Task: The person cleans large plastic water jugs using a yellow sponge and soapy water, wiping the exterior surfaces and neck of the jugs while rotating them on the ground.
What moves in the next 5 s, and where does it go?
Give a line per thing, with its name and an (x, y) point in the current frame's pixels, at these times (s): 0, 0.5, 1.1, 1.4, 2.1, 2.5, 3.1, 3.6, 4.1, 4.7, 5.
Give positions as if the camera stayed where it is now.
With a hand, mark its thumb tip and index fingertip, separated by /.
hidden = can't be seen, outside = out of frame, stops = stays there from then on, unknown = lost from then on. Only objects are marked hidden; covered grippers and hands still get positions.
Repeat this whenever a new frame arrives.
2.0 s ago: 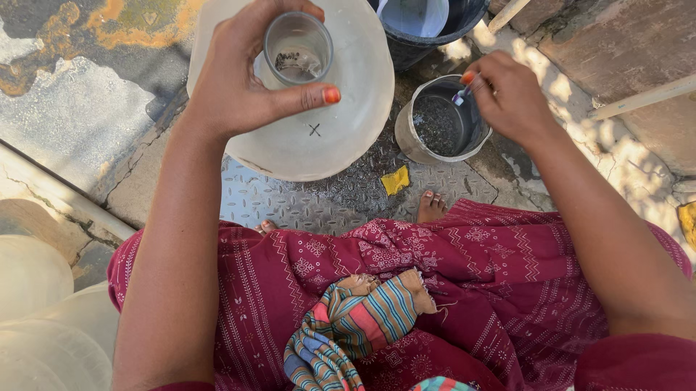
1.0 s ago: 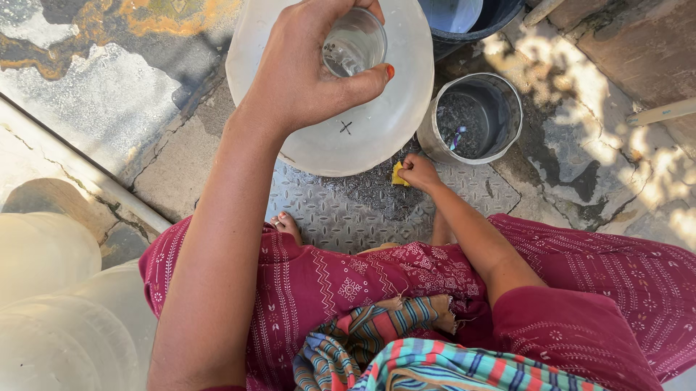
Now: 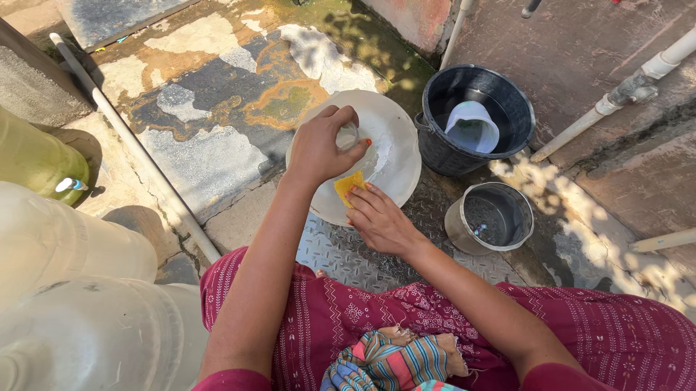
large clear water jug with X mark: (364, 157) (363, 166) (363, 161) (356, 159) (353, 154) (352, 144) (366, 134) (363, 131) (362, 141) (350, 147) (347, 156)
yellow sponge: (350, 189) (375, 170) (379, 102) (359, 125) (357, 161) (362, 143) (362, 143) (362, 143) (362, 143) (365, 132) (355, 127)
white plastic mug with handle: (472, 127) (472, 127) (472, 127) (472, 127) (472, 127) (472, 127) (469, 134) (463, 128) (472, 106) stops
left hand: (367, 145)/(353, 128) (369, 130)/(357, 123) (358, 131)/(350, 120) (348, 125)/(341, 114) (338, 127)/(321, 113) (346, 139)/(318, 113) (348, 134)/(321, 114) (345, 129)/(317, 113) (353, 133)/(326, 112) (332, 108)/(328, 108) (330, 113)/(327, 112)
right hand: (354, 225)/(350, 211) (375, 194)/(371, 157) (388, 114)/(376, 98) (352, 159)/(358, 121) (364, 176)/(356, 149) (384, 141)/(383, 125) (473, 126)/(467, 129) (473, 122)/(470, 119) (423, 76)/(417, 83) (345, 166)/(357, 126) (340, 175)/(349, 130)

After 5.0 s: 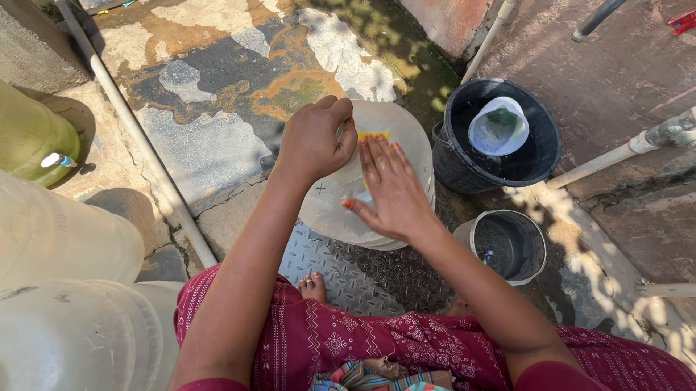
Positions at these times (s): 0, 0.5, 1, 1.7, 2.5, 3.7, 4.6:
large clear water jug with X mark: (361, 176) (354, 169) (358, 169) (355, 159) (364, 163) (359, 163) (362, 155)
yellow sponge: (373, 142) (404, 194) (402, 200) (424, 167) (412, 152) (424, 225) (437, 174)
left hand: (347, 125)/(344, 123) (320, 115)/(316, 113) (327, 115)/(325, 114) (312, 105)/(308, 102) (314, 123)/(297, 117) (288, 117)/(274, 112) (287, 113)/(272, 108)
right hand: (350, 196)/(366, 144) (401, 208)/(401, 195) (379, 227)/(394, 199) (410, 194)/(428, 155) (444, 166)/(412, 141) (451, 191)/(413, 198) (440, 178)/(439, 171)

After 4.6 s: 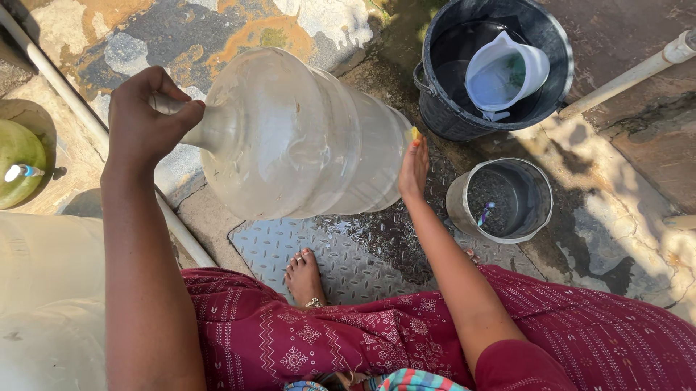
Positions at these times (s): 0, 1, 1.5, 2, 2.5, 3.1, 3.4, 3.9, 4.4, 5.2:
large clear water jug with X mark: (304, 139) (308, 144) (310, 143) (308, 139) (311, 136) (301, 139) (297, 137) (291, 142) (299, 152) (323, 142)
yellow sponge: (414, 137) (403, 139) (404, 135) (408, 137) (338, 156) (313, 168) (346, 142) (332, 138) (277, 92) (264, 120)
left hand: (196, 109)/(178, 107) (212, 107)/(182, 91) (212, 102)/(189, 98) (217, 110)/(186, 93) (212, 95)/(198, 76) (228, 109)/(212, 103) (225, 104)/(212, 101) (230, 110)/(214, 107) (243, 115)/(231, 113) (262, 126)/(219, 94)
right hand: (416, 143)/(420, 131) (391, 163)/(410, 134) (403, 149)/(408, 131) (390, 150)/(408, 121) (307, 227)/(331, 158) (299, 236)/(295, 174) (308, 231)/(341, 153) (301, 216)/(329, 133) (253, 185)/(271, 89) (252, 164)/(265, 83)

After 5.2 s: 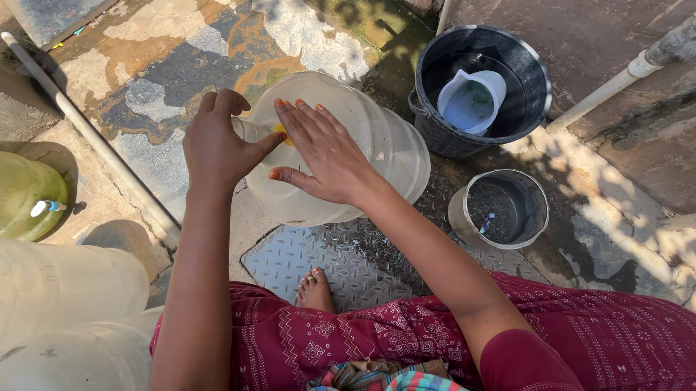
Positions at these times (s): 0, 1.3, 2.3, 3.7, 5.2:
yellow sponge: (283, 133) (315, 129) (317, 123) (338, 129) (373, 126)
white plastic mug with handle: (471, 102) (440, 73) (473, 101) stops
left hand: (281, 138)/(243, 112) (286, 136)/(251, 116) (282, 122)/(263, 117) (253, 132)/(232, 129) (273, 112)/(252, 89)
right hand: (275, 170)/(285, 99) (487, 56)/(474, 26) (328, 143)/(332, 103) (367, 182)/(346, 128) (378, 185)/(375, 132)

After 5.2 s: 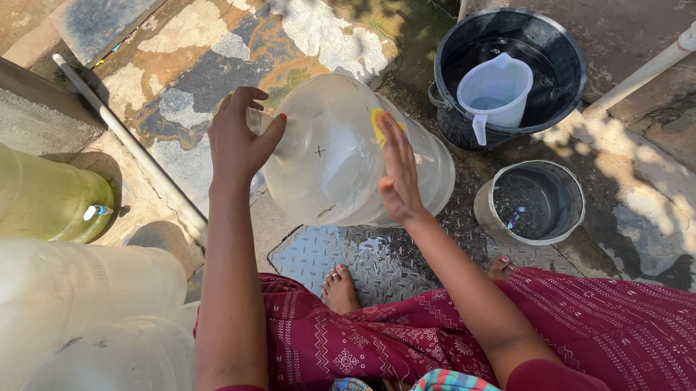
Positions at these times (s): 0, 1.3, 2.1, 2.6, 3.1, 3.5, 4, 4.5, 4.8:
large clear water jug with X mark: (353, 152) (351, 152) (342, 150) (343, 145) (345, 139) (343, 150) stops
yellow sponge: (383, 127) (324, 165) (325, 195) (355, 199) (371, 170) (449, 154) (369, 130) (434, 186) (403, 129)
left hand: (283, 121)/(262, 100) (304, 113)/(277, 111) (291, 119)/(266, 110) (279, 122)/(253, 116) (267, 118)/(243, 114) (253, 127)/(235, 122) (254, 127)/(236, 122) (247, 121)/(229, 121) (242, 123)/(221, 120)
right hand: (391, 187)/(386, 133) (288, 232)/(310, 166) (307, 245)/(308, 195) (338, 244)/(338, 206) (351, 231)/(368, 173) (456, 154)/(447, 141) (375, 179)/(372, 126) (478, 165)/(433, 168) (404, 148)/(406, 121)

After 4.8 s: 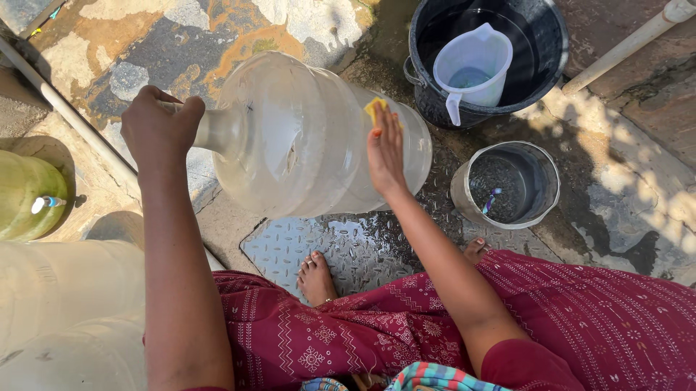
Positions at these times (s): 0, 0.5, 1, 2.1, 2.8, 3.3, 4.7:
large clear water jug with X mark: (315, 137) (315, 137) (312, 137) (310, 129) (312, 130) (307, 134) (284, 138)
yellow sponge: (376, 111) (433, 164) (391, 112) (418, 135) (319, 115) (316, 83) (321, 150)
left hand: (194, 107)/(170, 104) (198, 107)/(175, 107) (203, 110)/(171, 111) (214, 109)/(187, 100) (234, 108)/(205, 97) (267, 103)/(236, 88) (204, 98)/(183, 98)
right hand: (377, 133)/(381, 102) (439, 159)/(425, 154) (385, 129)/(394, 105) (401, 152)/(423, 121) (329, 186)/(326, 116) (281, 158)/(301, 79) (293, 227)/(318, 149)

